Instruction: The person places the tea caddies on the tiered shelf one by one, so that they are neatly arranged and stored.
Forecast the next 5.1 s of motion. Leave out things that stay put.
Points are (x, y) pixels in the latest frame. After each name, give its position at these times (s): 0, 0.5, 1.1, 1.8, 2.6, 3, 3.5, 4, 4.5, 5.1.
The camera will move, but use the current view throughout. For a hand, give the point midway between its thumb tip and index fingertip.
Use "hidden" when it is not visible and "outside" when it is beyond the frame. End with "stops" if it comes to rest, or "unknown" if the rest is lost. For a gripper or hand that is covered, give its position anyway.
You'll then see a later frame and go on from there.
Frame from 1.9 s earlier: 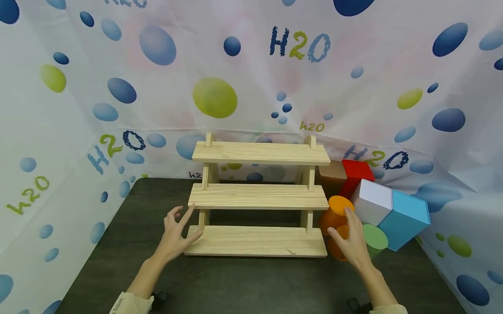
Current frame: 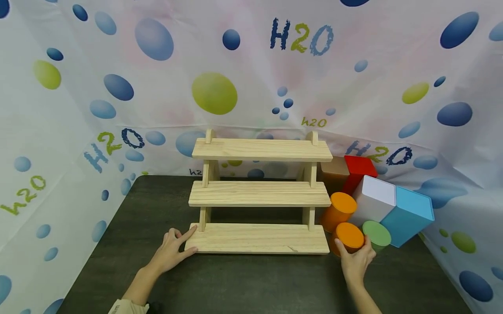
short orange round tea caddy: (347, 239) (348, 237) (333, 226) (278, 224) (239, 226) (224, 226) (218, 228) stops
right hand: (353, 238) (354, 235) (338, 226) (279, 223) (241, 224) (225, 223) (219, 224) (217, 226) (219, 225) (243, 220)

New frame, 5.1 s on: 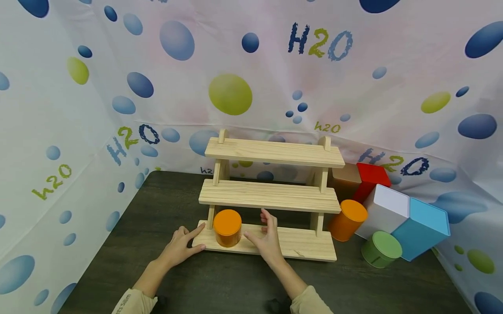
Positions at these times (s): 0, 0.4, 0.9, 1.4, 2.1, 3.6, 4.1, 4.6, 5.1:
tall orange round tea caddy: (348, 220) (348, 220) (348, 220) (348, 220) (349, 218) (355, 221) (359, 221) (353, 222) (335, 223)
right hand: (252, 220) (273, 218) (300, 217) (321, 216) (353, 219) (362, 217) (368, 215) (361, 216) (344, 216)

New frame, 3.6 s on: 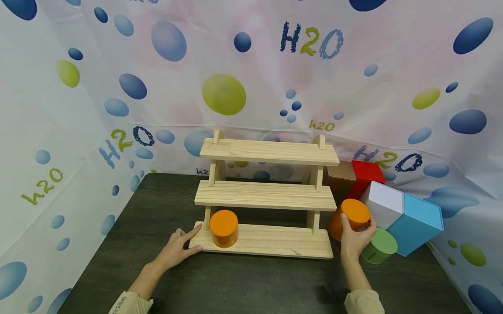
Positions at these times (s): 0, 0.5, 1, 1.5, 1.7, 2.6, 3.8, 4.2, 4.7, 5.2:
tall orange round tea caddy: (350, 218) (354, 217) (348, 219) (330, 220) (321, 220) (275, 220) (259, 224) stops
right hand: (358, 214) (363, 212) (356, 213) (339, 214) (330, 213) (283, 213) (263, 218) (263, 219) (269, 219) (291, 219)

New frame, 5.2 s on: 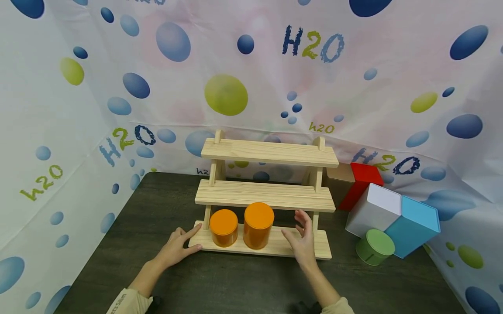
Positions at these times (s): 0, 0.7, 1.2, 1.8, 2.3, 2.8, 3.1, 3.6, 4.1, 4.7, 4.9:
green round tea caddy: (375, 247) (375, 247) (375, 247) (377, 245) (378, 244) (378, 245) (374, 243) (372, 237) (364, 231) (343, 224) (331, 226)
right hand: (290, 219) (354, 223) (384, 238) (388, 245) (383, 243) (383, 244) (380, 242) (379, 235) (371, 227) (350, 222) (338, 223)

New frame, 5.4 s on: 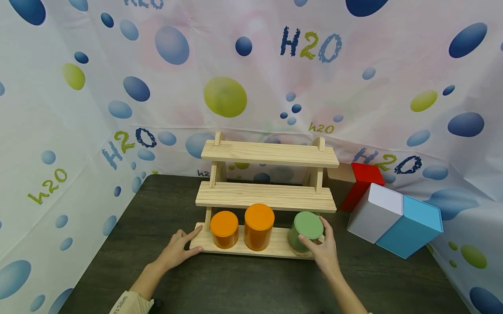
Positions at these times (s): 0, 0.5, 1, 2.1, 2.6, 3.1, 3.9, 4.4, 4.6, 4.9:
green round tea caddy: (306, 231) (296, 234) (294, 233) stops
right hand: (310, 226) (300, 229) (298, 229) (309, 225) (350, 218) (374, 215) (389, 214) (388, 213) (388, 211) (386, 206)

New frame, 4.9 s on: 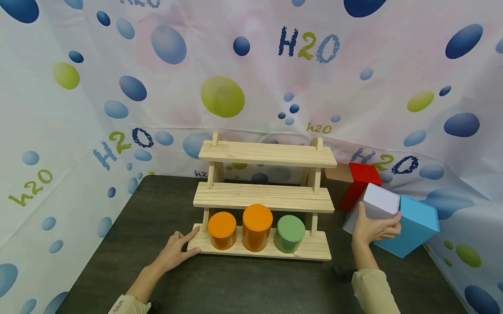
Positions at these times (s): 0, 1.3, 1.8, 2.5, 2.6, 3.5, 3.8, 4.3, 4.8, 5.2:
white rectangular tea tin: (373, 210) (371, 213) (369, 215) (370, 216) (370, 216) (374, 209) (381, 203) (380, 182) (338, 164) (304, 164)
right hand: (383, 206) (384, 208) (382, 209) (383, 212) (383, 212) (397, 201) (408, 194) (408, 169) (366, 148) (326, 147)

